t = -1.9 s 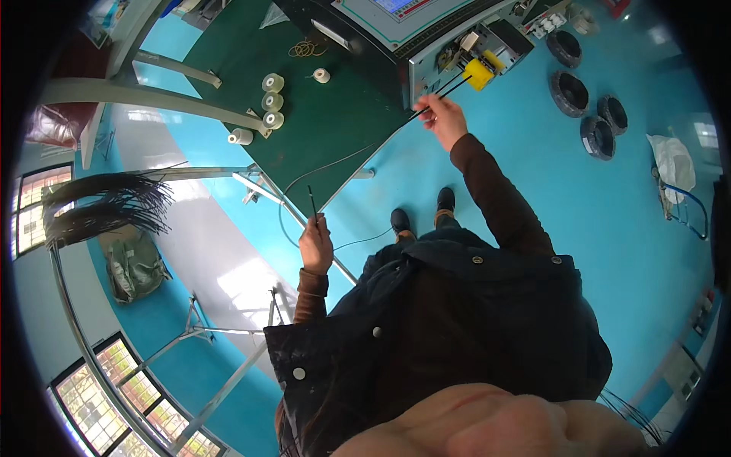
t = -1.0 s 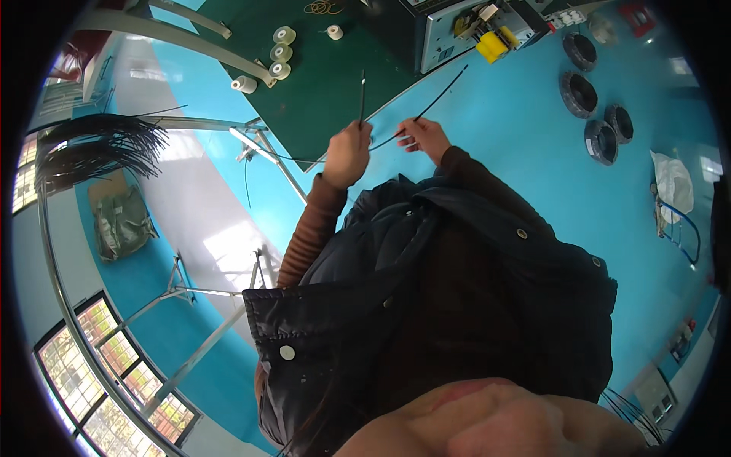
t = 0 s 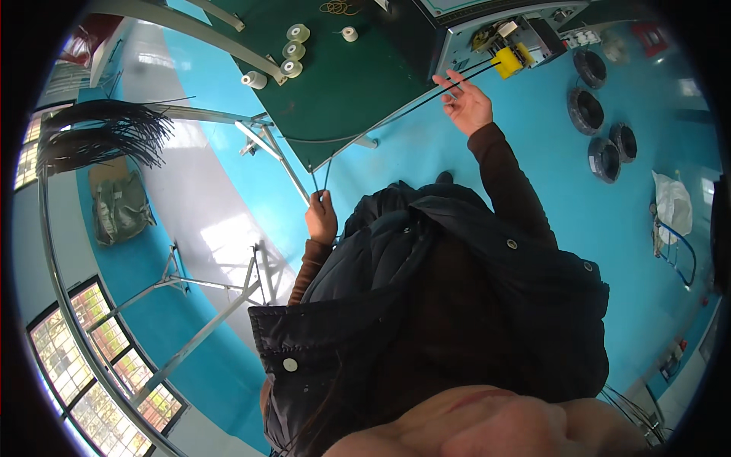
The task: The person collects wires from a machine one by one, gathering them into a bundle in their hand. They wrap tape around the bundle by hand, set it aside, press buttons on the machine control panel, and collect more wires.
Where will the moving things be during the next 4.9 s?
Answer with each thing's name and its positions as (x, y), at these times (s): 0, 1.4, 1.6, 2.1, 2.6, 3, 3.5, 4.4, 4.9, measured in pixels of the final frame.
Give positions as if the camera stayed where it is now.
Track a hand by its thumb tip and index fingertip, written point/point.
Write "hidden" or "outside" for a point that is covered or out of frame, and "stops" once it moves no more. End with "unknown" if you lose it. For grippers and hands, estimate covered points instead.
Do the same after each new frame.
bundle of black wires: (321, 199) (370, 134) (381, 142) (329, 172) (334, 178) (339, 172) (356, 148) (340, 174) (353, 180)
black wire: (411, 109) (396, 157) (391, 155) hidden hidden hidden hidden hidden hidden
black wire: hidden hidden hidden (440, 102) (444, 96) (446, 104) (418, 139) hidden hidden
black wire: hidden hidden hidden hidden hidden hidden hidden (425, 113) (443, 105)
left hand: (326, 192)/(324, 194) (381, 130)/(381, 128) (384, 131)/(394, 134) (333, 170)/(334, 176) (340, 178)/(340, 179) (345, 173)/(345, 175) (365, 143)/(371, 144) (346, 172)/(349, 178) (360, 180)/(360, 180)
right hand: (464, 83)/(449, 72) (395, 158)/(395, 162) (386, 163)/(385, 162) (470, 84)/(468, 77) (459, 77)/(449, 80) (453, 86)/(444, 89) (416, 138)/(413, 145) (463, 81)/(458, 73) (458, 81)/(447, 84)

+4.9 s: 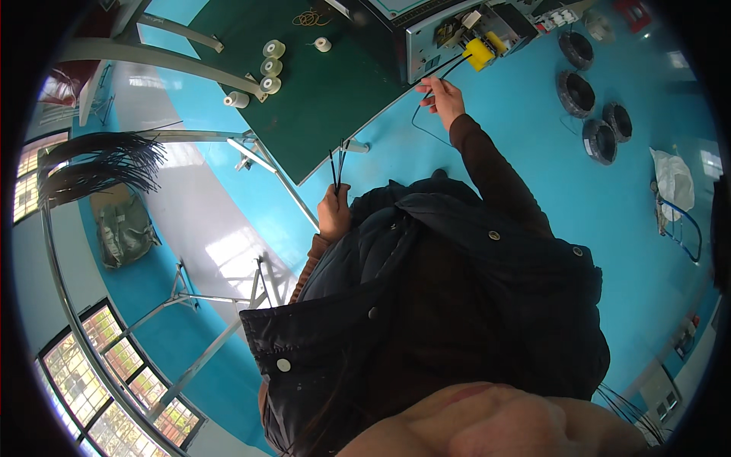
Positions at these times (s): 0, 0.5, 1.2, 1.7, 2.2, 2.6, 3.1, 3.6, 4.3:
bundle of black wires: (338, 189) (340, 185) (349, 155) (312, 181) (338, 188) (336, 187) (335, 156) (345, 146) (340, 185)
black wire: hidden hidden hidden (392, 108) (404, 99) (408, 104) (399, 140) hidden hidden
left hand: (344, 188)/(345, 188) (346, 185)/(347, 185) (355, 153)/(362, 151) (318, 179)/(322, 185) (341, 190)/(342, 194) (341, 189)/(342, 192) (344, 159)/(349, 160) (350, 145)/(360, 147) (344, 189)/(345, 192)
right hand: (434, 78)/(424, 82) (439, 76)/(429, 78) (362, 175)/(362, 175) (433, 104)/(430, 93) (437, 68)/(423, 69) (408, 94)/(400, 103) (395, 138)/(393, 145) (373, 186)/(381, 185) (437, 80)/(426, 74)

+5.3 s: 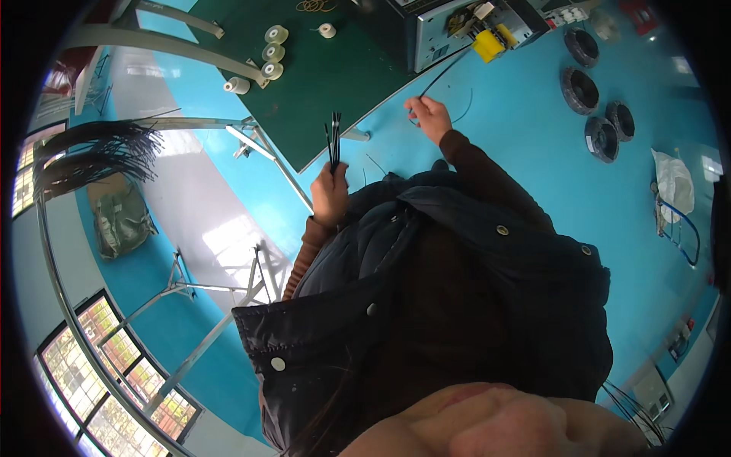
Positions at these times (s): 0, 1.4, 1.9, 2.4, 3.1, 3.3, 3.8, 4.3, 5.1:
bundle of black wires: (333, 165) (334, 168) (333, 166) (338, 150) (342, 154) (331, 163) (338, 169) (344, 198) (354, 154)
black wire: hidden (420, 89) (425, 96) (403, 122) hidden hidden hidden hidden hidden
black wire: hidden hidden hidden hidden (402, 91) (402, 91) (421, 89) (418, 86) (382, 163)
left hand: (344, 167)/(343, 170) (342, 168)/(347, 163) (342, 165)/(346, 157) (348, 151)/(352, 151) (349, 155)/(351, 157) (340, 165)/(342, 168) (357, 164)/(356, 165) (345, 190)/(340, 181) (370, 149)/(378, 134)
right hand: (413, 100)/(407, 105) (445, 62)/(437, 67) (441, 71)/(433, 75) (398, 125)/(399, 129) (402, 156)/(399, 151) (437, 95)/(436, 85) (440, 65)/(430, 67) (427, 73)/(421, 77) (388, 171)/(383, 167)

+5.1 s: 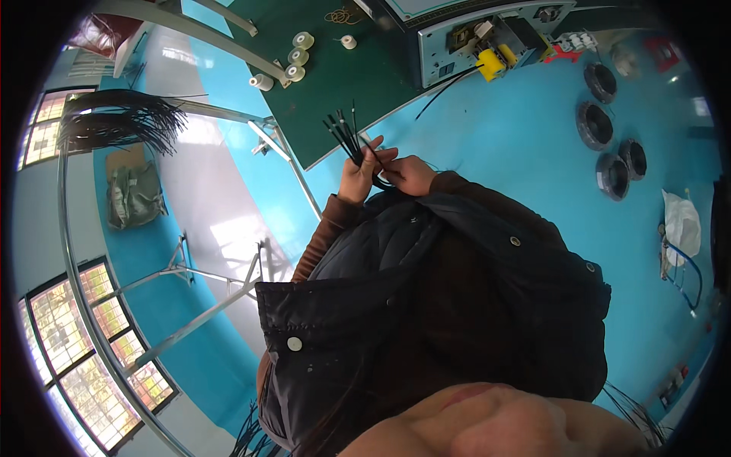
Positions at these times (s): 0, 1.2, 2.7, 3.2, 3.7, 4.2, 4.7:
bundle of black wires: (355, 154) (325, 193) (334, 181) (344, 179) (348, 169) (354, 141) (327, 164)
black wire: hidden hidden (432, 114) (423, 106) (437, 115) (392, 156) hidden
left hand: (370, 151)/(381, 140) (334, 189)/(336, 190) (348, 175)/(355, 181) (363, 179)/(362, 179) (361, 169)/(365, 171) (367, 139)/(372, 131) (341, 157)/(350, 161)
right hand: (386, 175)/(383, 172) (424, 97)/(420, 104) (452, 96)/(454, 90) (440, 87)/(434, 89) (443, 94)/(434, 97) (390, 158)/(392, 162) (426, 138)/(426, 133)

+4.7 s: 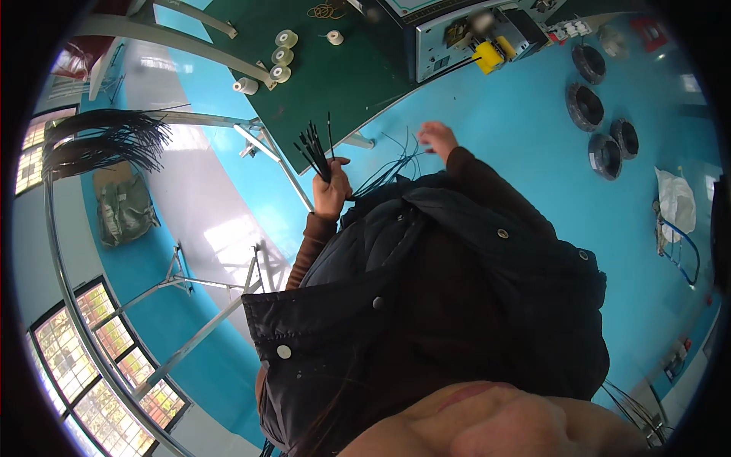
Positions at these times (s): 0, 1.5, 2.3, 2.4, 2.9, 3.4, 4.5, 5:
bundle of black wires: (323, 170) (343, 168) (334, 168) (329, 176) (348, 172) (340, 191) (350, 167) (331, 183)
black wire: (428, 80) (426, 115) hidden hidden hidden hidden hidden hidden
left hand: (337, 162)/(346, 164) (359, 165)/(365, 161) (348, 159)/(353, 145) (344, 168)/(346, 154) (360, 172)/(364, 167) (355, 190)/(358, 187) (370, 166)/(377, 172) (345, 177)/(358, 176)
right hand: (421, 133)/(420, 128) (424, 108)/(415, 113) (407, 151)/(406, 149) (425, 125)/(423, 117) (442, 87)/(426, 80) (419, 83)/(420, 88) (390, 182)/(389, 175) (439, 87)/(435, 75)

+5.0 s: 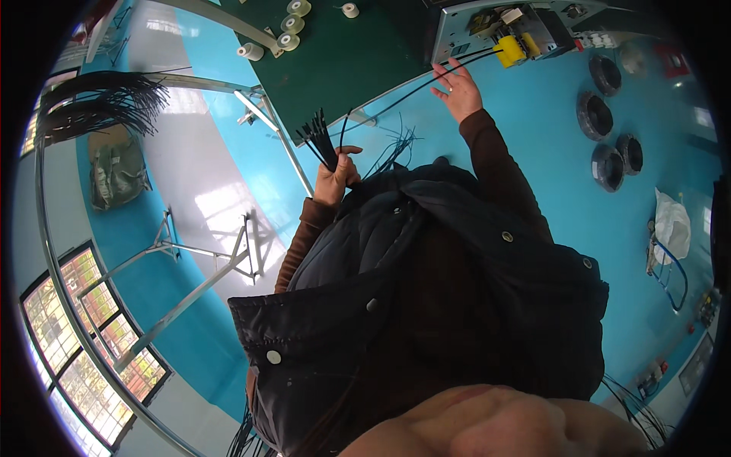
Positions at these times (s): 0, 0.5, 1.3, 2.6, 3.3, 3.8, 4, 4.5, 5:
bundle of black wires: (329, 159) (339, 164) (352, 137) (332, 162) (340, 150) (338, 137) (333, 146) (334, 157) (333, 159)
black wire: (411, 93) (430, 91) (392, 148) hidden hidden hidden hidden hidden hidden
black wire: hidden hidden hidden (421, 85) (424, 108) (371, 158) hidden hidden hidden
black wire: hidden hidden hidden hidden hidden hidden (434, 73) (424, 77) (431, 89)
left hand: (344, 154)/(358, 154) (357, 160)/(366, 160) (371, 136)/(375, 126) (352, 158)/(356, 158) (359, 149)/(365, 145) (355, 132)/(365, 123) (349, 137)/(362, 139) (353, 154)/(356, 148) (352, 157)/(358, 157)
right hand: (452, 73)/(450, 61) (446, 68)/(433, 67) (389, 148)/(391, 151) (433, 67)/(422, 67) (420, 102)/(411, 106) (377, 166)/(384, 164) (382, 168)/(379, 163) (439, 72)/(436, 64) (438, 70)/(430, 78)

